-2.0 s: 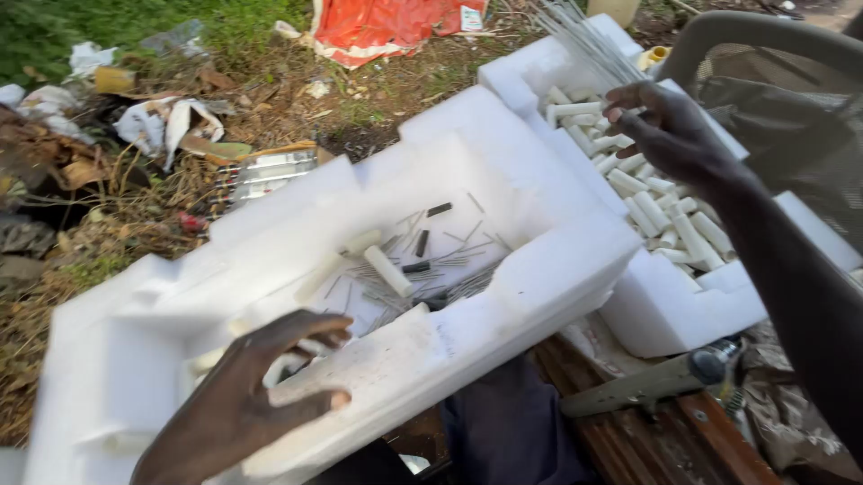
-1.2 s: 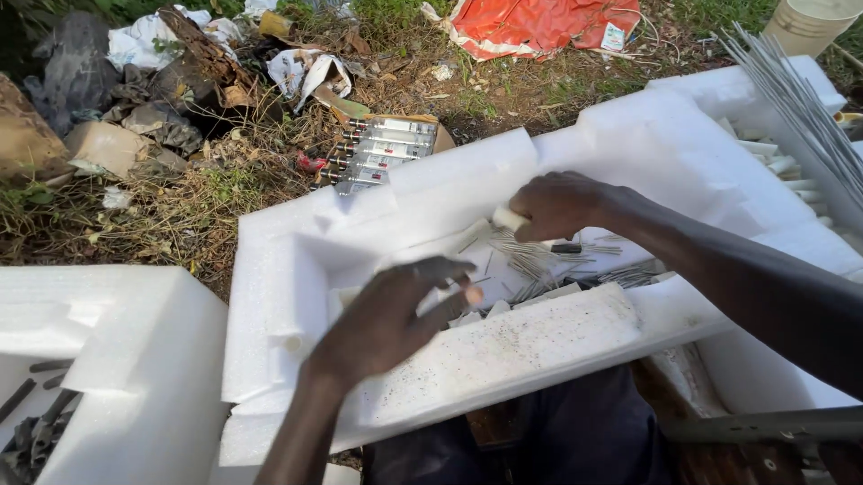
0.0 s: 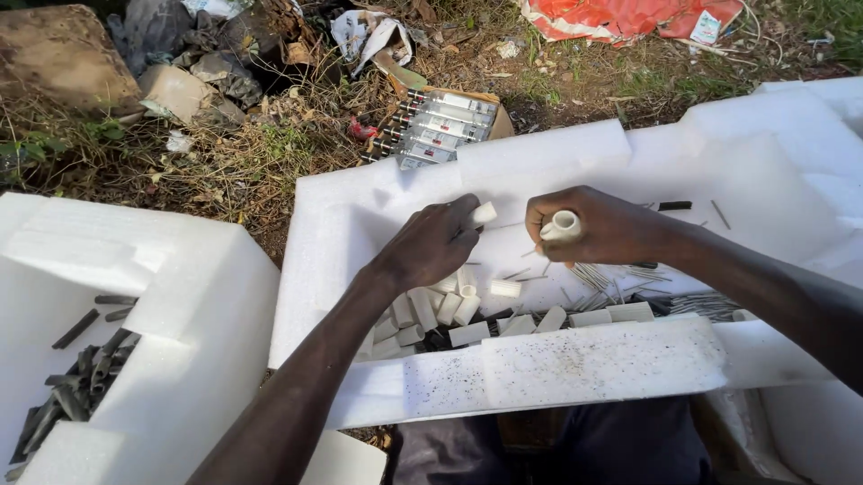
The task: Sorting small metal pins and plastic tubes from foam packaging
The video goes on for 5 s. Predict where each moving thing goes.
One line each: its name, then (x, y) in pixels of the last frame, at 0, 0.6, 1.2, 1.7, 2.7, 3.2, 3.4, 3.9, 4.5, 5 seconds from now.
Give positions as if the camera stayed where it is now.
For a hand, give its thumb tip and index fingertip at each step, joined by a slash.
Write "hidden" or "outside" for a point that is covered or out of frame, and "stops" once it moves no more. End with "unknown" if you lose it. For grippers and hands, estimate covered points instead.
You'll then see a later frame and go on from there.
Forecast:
handful of white plastic tubes: (560, 226) (495, 266) (493, 234) (488, 234) (488, 273) (471, 298) (470, 293) (504, 257) (498, 264) (469, 284)
handful of white plastic tubes: (480, 214) (421, 269) (426, 237) (430, 253) (430, 235) (427, 238) (428, 245) (448, 244) (426, 219) (430, 233)
left hand: (474, 230)/(475, 231) (404, 280)/(410, 270) (425, 251)/(427, 225) (444, 272)/(418, 265) (427, 253)/(427, 222) (426, 252)/(426, 231) (431, 258)/(425, 238) (452, 272)/(439, 252) (444, 235)/(434, 217) (435, 243)/(437, 246)
right hand: (546, 256)/(537, 250) (488, 292)/(502, 290) (468, 261)/(466, 254) (482, 245)/(447, 224) (466, 289)/(442, 276) (457, 321)/(431, 298) (456, 305)/(440, 296) (468, 239)/(465, 246) (461, 257)/(462, 252) (456, 320)/(434, 296)

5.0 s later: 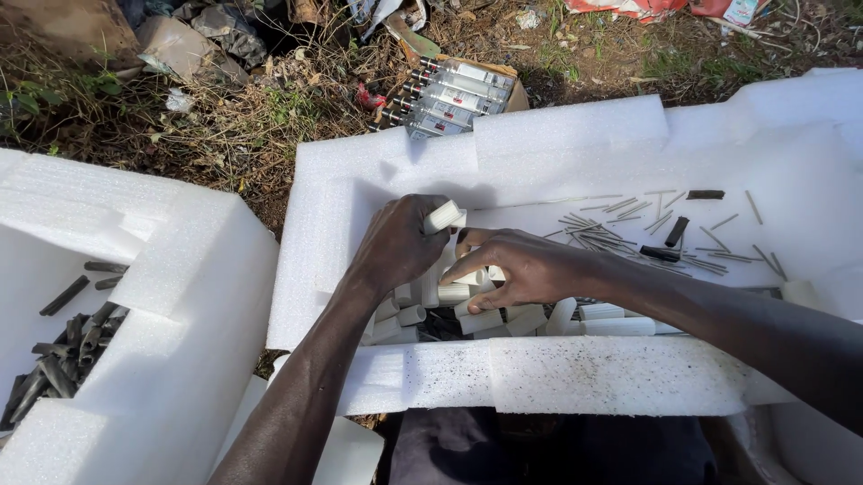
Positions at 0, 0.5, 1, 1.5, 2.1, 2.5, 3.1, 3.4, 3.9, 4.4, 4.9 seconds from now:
large white foam tray: (573, 251) (573, 251) (573, 251) (573, 251) (573, 251) (573, 251) (573, 251) (573, 251) (573, 251) (589, 254) (631, 285)
handful of white plastic tubes: (483, 275) (490, 260) (676, 187) outside hidden hidden hidden hidden hidden hidden hidden
handful of white plastic tubes: (444, 217) (444, 218) (542, 189) outside outside outside outside outside outside outside hidden
left hand: (448, 228)/(450, 232) (448, 228)/(454, 231) (563, 200)/(565, 205) outside outside outside outside outside outside (705, 421)/(712, 320) (677, 437)/(663, 331)
right hand: (467, 312)/(444, 285) (471, 282)/(475, 280) (641, 198)/(625, 173) outside outside outside outside outside outside outside (646, 252)/(637, 233)

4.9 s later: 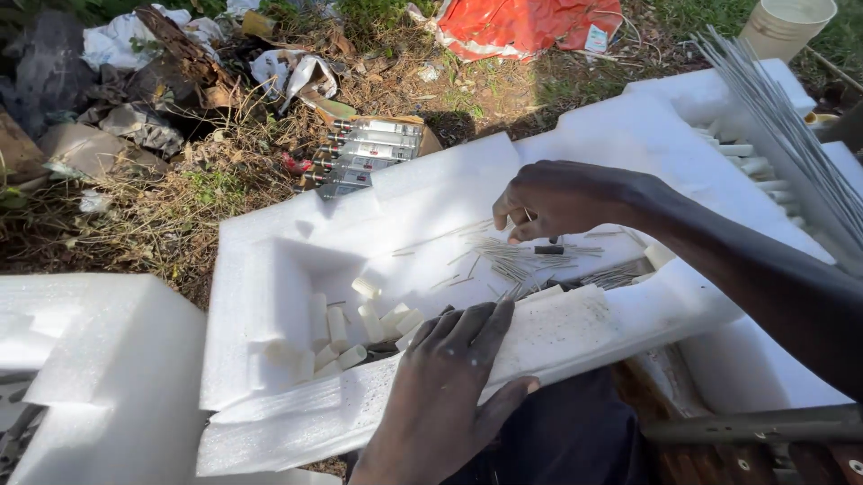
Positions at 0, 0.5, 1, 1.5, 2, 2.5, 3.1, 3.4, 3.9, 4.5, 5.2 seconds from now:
large white foam tray: (485, 269) (449, 263) (464, 263) (462, 266) (457, 267) (462, 265) (466, 264) stops
left hand: (537, 379)/(513, 299) (284, 261)/(310, 244) (299, 291)/(299, 267) (262, 255)/(280, 237) (249, 248)/(272, 234) (255, 250)/(275, 237) (259, 249)/(280, 238) (263, 251)/(281, 239) (267, 252)/(282, 241) (269, 253)/(285, 241) (277, 257)/(291, 246)
right hand: (513, 244)/(506, 231) (426, 335)/(359, 352) (385, 326)/(355, 330) (356, 345)/(332, 356) (323, 356)/(291, 354) (346, 358)/(297, 368) (377, 346)/(365, 354) (370, 318)/(341, 310) (388, 335)/(373, 351) (354, 278)/(339, 286) (428, 316)/(410, 318)

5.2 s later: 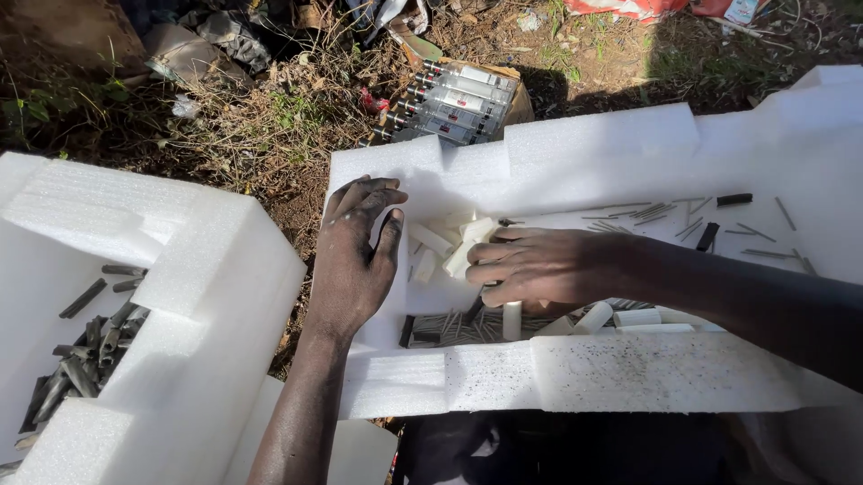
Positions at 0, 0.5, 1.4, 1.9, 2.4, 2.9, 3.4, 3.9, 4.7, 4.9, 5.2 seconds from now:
handful of white plastic tubes: hidden (531, 241) (594, 207) (546, 240) (548, 253) (582, 213) (568, 219) (532, 292) (567, 216) (584, 208) (533, 221)
handful of white plastic tubes: hidden hidden (507, 250) (497, 257) (505, 246) (492, 176) (481, 210) (461, 213) (484, 186) (474, 183) (464, 193)
left hand: (396, 209)/(409, 199) (475, 293)/(474, 283) (517, 259)/(497, 258) (501, 266)/(497, 269) (505, 257)/(526, 237) (506, 159)/(513, 171) (482, 218)/(485, 208) (455, 222)/(458, 208) (483, 176)/(496, 179) (499, 160)/(501, 176) (503, 172)/(499, 182)
right hand: (524, 301)/(507, 298) (579, 314)/(556, 291) (573, 178)/(566, 208) (535, 268)/(540, 226) (540, 268)/(541, 241) (572, 169)/(557, 210) (538, 233)/(541, 235) (530, 322)/(502, 292) (552, 228)/(539, 231) (546, 192)/(560, 219) (536, 228)/(521, 214)

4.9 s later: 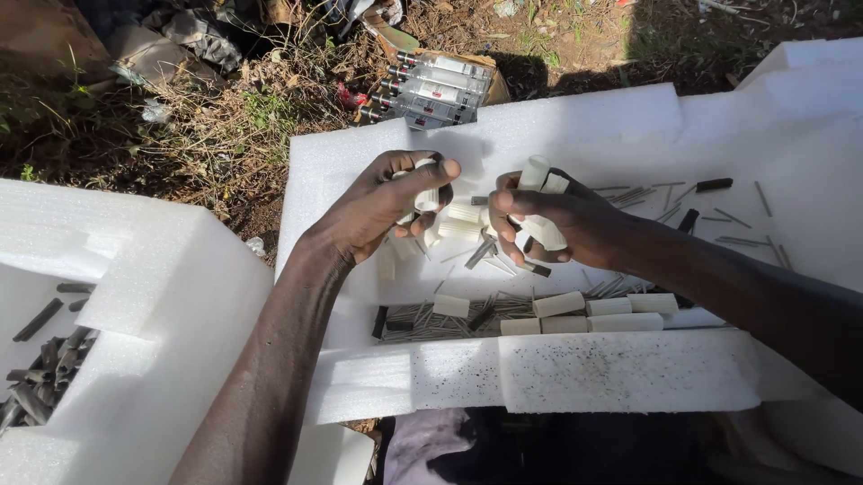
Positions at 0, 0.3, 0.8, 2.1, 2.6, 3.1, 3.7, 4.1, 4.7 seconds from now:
handful of white plastic tubes: (539, 209) (494, 223) (437, 220) (483, 221) (648, 175) (733, 140) outside outside outside
handful of white plastic tubes: (425, 190) (408, 205) (360, 190) (448, 226) (495, 253) (601, 202) hidden outside outside
left hand: (446, 166)/(454, 180) (455, 177)/(453, 186) (409, 136)/(406, 164) (453, 224)/(446, 213) (486, 249)/(492, 228) (561, 179)/(561, 177) outside outside outside
right hand: (497, 196)/(515, 222) (497, 230)/(482, 216) (441, 242)/(460, 215) (481, 250)/(511, 231) (604, 189)/(592, 186) (674, 168)/(661, 154) outside outside outside

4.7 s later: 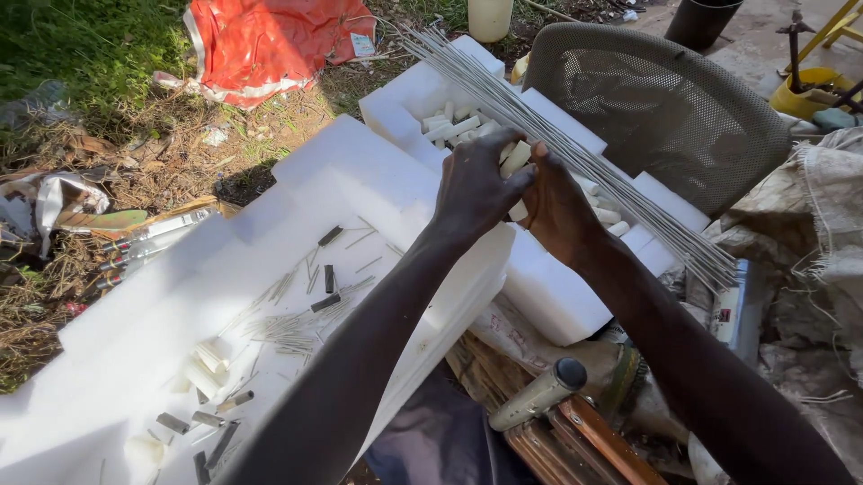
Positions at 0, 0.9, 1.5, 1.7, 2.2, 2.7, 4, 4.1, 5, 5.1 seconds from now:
handful of white plastic tubes: (515, 162) (526, 187) (475, 108) (471, 109) (438, 128) (438, 128) hidden hidden hidden hidden
handful of white plastic tubes: (206, 368) (206, 368) (206, 368) (206, 368) (206, 368) (206, 368) (227, 383) (227, 378) (158, 452) (167, 462)
left hand: (542, 164)/(528, 141) (522, 194)/(512, 191) (526, 237)/(515, 237) (529, 236)/(518, 242) (534, 238)/(519, 250) (358, 183)/(374, 162) (155, 411)/(163, 404) (193, 385)/(188, 386) outside/(45, 472) outside/(50, 455)
right hand: (534, 137)/(493, 143) (539, 163)/(515, 174) (490, 95)/(491, 108) (483, 108)/(488, 104) (454, 138)/(448, 123) (416, 96)/(410, 81) (253, 383)/(212, 367) (267, 373)/(215, 359) (160, 469)/(164, 450) (161, 481)/(173, 451)

